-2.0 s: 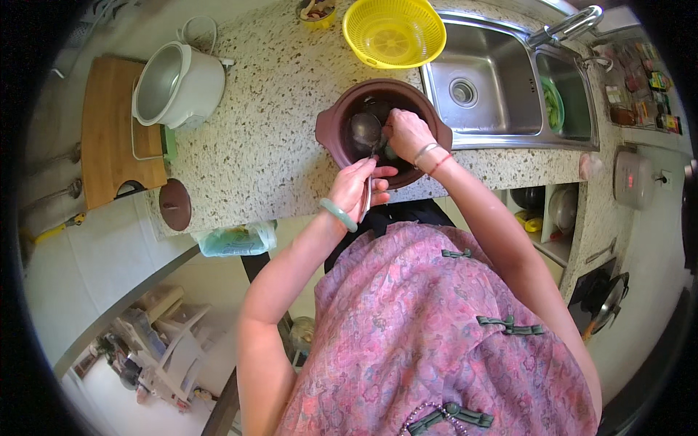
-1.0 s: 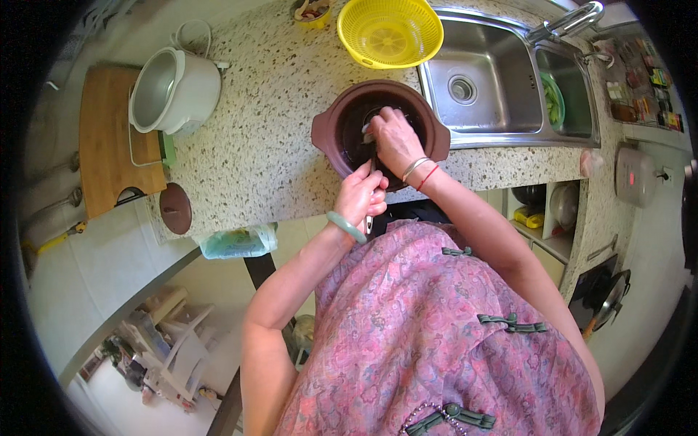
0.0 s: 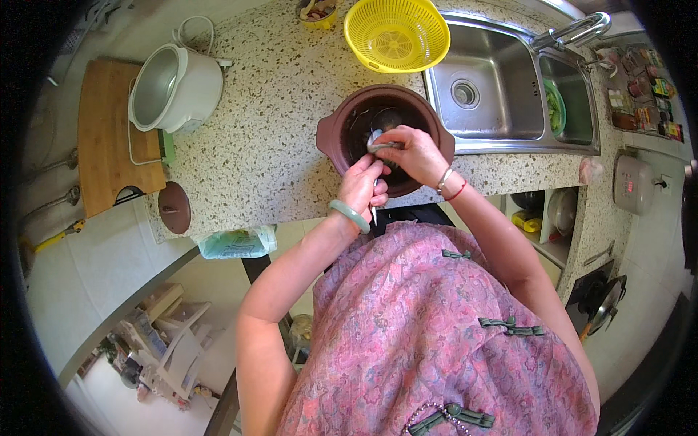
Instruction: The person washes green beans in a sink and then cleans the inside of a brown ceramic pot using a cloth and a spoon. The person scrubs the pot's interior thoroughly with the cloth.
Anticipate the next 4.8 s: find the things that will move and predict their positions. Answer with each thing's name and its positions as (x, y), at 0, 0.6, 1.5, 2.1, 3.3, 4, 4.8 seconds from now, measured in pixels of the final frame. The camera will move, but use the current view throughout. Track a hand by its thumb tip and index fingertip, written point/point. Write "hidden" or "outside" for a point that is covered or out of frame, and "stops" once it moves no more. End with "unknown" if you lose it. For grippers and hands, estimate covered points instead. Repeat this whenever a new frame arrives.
metal ladle: (378, 144) (363, 153) (368, 167) (357, 152) (373, 164) (356, 146) (407, 135)
gray-blue dishcloth: (380, 144) (386, 154) (373, 129) (391, 149) (373, 128) (382, 141) (384, 131)
left hand: (380, 162)/(382, 156) (372, 166)/(373, 161) (377, 178)/(376, 168) (357, 170)/(361, 158) (365, 200)/(364, 178) (361, 179)/(365, 162) (417, 159)/(429, 154)
right hand: (379, 152)/(379, 144) (393, 144)/(394, 138) (374, 154)/(366, 138) (394, 145)/(394, 141) (372, 119)/(369, 124) (393, 121)/(380, 125) (416, 121)/(397, 133)

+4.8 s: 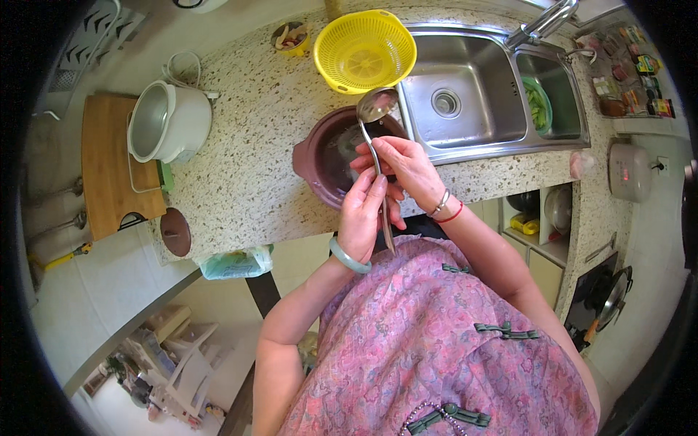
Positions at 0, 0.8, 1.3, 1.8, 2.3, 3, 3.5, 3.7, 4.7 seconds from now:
metal ladle: (373, 153) (453, 105) (433, 107) (426, 114) (434, 106) stops
gray-blue dishcloth: (351, 145) (351, 145) (351, 145) (351, 145) (351, 145) (345, 164) (355, 148) stops
left hand: (381, 175)/(395, 170) (453, 106)/(459, 107) (447, 114)/(442, 112) (446, 109)/(439, 106) (441, 118)/(433, 96) (294, 157)/(292, 145) stops
right hand: (379, 139)/(364, 152) (466, 128)/(463, 131) (441, 135)/(439, 132) (440, 136)/(437, 137) (433, 99)/(426, 99) (337, 152)/(339, 150) (324, 176)/(317, 154) (325, 184)/(314, 160) (325, 176)/(320, 139)

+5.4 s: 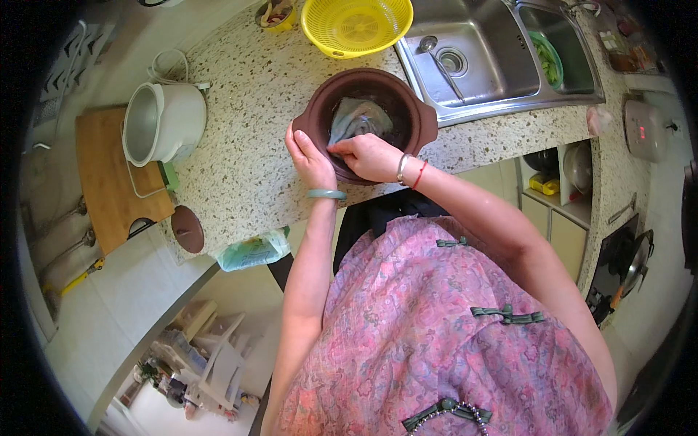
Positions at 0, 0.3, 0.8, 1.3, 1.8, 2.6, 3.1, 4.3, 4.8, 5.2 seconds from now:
gray-blue dishcloth: (359, 120) (360, 114) (337, 131) (361, 116) (361, 121) (357, 123) (359, 125) (343, 142) (364, 107) (361, 110)
left hand: (299, 131)/(293, 121) (295, 135)/(290, 120) (303, 141)/(289, 128) (303, 139)/(293, 127) (303, 140)/(291, 128) (304, 141)/(294, 128) (304, 140)/(295, 127) (305, 142)/(295, 129) (319, 152)/(299, 147) (311, 146)/(299, 137)
right hand: (349, 156)/(329, 149) (351, 150)/(348, 148) (334, 130)/(327, 129) (338, 139)/(331, 122) (339, 145)/(330, 132) (352, 156)/(340, 156) (360, 159)/(353, 161) (341, 125)/(331, 116) (336, 115)/(344, 94) (334, 137)/(328, 120)

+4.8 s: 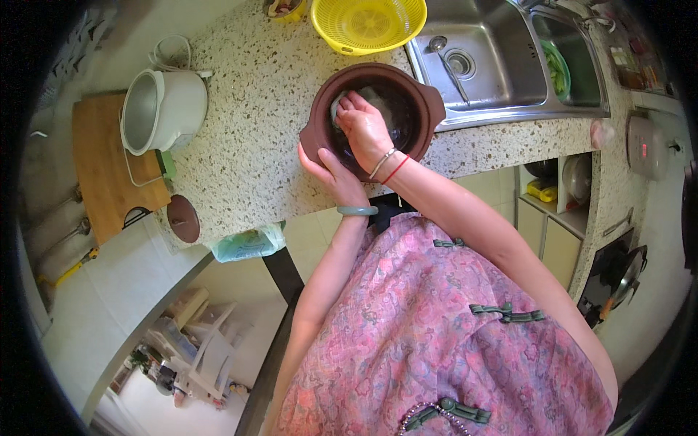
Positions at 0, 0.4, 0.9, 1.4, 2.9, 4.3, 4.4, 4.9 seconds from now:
gray-blue dishcloth: (369, 106) (365, 108) (368, 111) (373, 124) (377, 122) (372, 120) (374, 121) (381, 112)
left hand: (321, 150)/(300, 143) (313, 143)/(301, 133) (320, 139)/(307, 130) (327, 148)/(315, 130) (323, 138)/(307, 118) (320, 133)/(309, 107) (321, 135)/(310, 108) (337, 151)/(320, 136)
right hand: (339, 113)/(348, 91) (337, 134)/(331, 116) (336, 119)/(342, 96) (345, 147)/(333, 132) (345, 127)/(346, 125) (334, 145)/(325, 127) (334, 138)/(325, 120) (347, 137)/(350, 134)

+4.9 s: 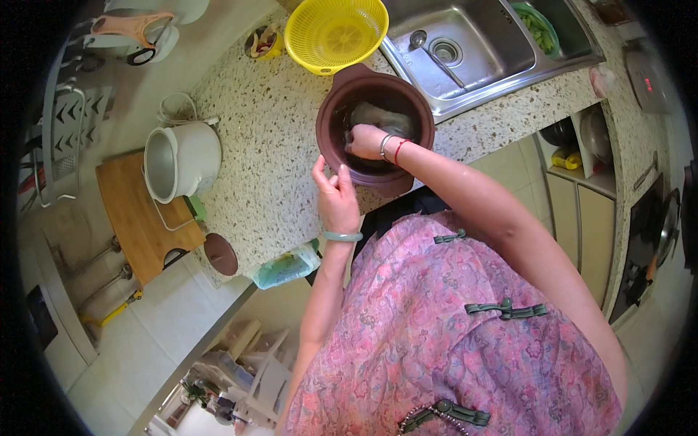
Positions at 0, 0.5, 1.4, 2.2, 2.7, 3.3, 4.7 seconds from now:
gray-blue dishcloth: (380, 120) (384, 137) (386, 125) (382, 129) (389, 125) (361, 122) (380, 129)
left hand: (342, 166)/(324, 156) (324, 139)/(314, 120) (338, 160)/(327, 153) (325, 128)/(318, 119) (324, 130)/(316, 124) (324, 131)/(316, 120) (322, 137)/(321, 127)
right hand: (353, 150)/(356, 148) (346, 144)/(336, 135) (354, 145)/(356, 145) (346, 142)/(335, 122) (351, 131)/(353, 127) (357, 95)/(356, 93) (350, 150)/(341, 140)

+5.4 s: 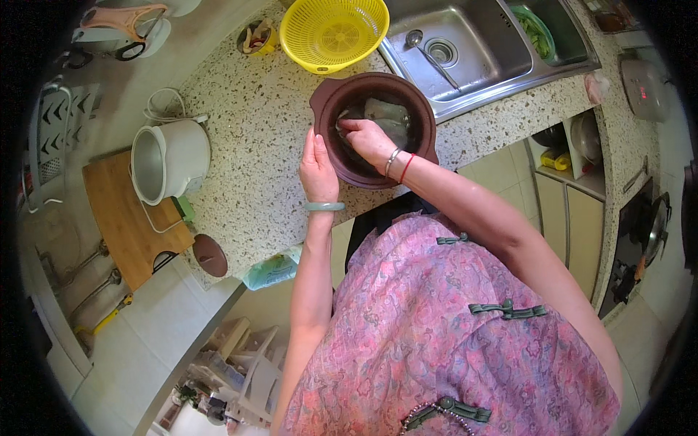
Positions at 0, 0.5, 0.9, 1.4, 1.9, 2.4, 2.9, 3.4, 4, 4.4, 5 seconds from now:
gray-blue dishcloth: (385, 119) (378, 122) (358, 139) (356, 135) (377, 123) (378, 122) (380, 123) (384, 126) (382, 123) (390, 126) (394, 125)
left hand: (318, 138)/(316, 126) (319, 137)/(315, 128) (316, 137)/(313, 126) (319, 135)/(315, 128) (324, 136)/(319, 125) (323, 138)/(315, 126) (330, 154)/(327, 143) (319, 130)/(309, 121) (325, 144)/(310, 137) (329, 143)/(312, 137) (336, 155)/(324, 150)
right hand: (347, 136)/(337, 125) (349, 119)/(343, 112) (335, 119)/(337, 114) (347, 125)/(340, 114) (342, 144)/(338, 123) (335, 143)/(328, 119) (342, 143)/(333, 125) (342, 124)/(342, 117) (342, 131)/(337, 113) (349, 123)/(347, 107) (356, 114)/(356, 111)

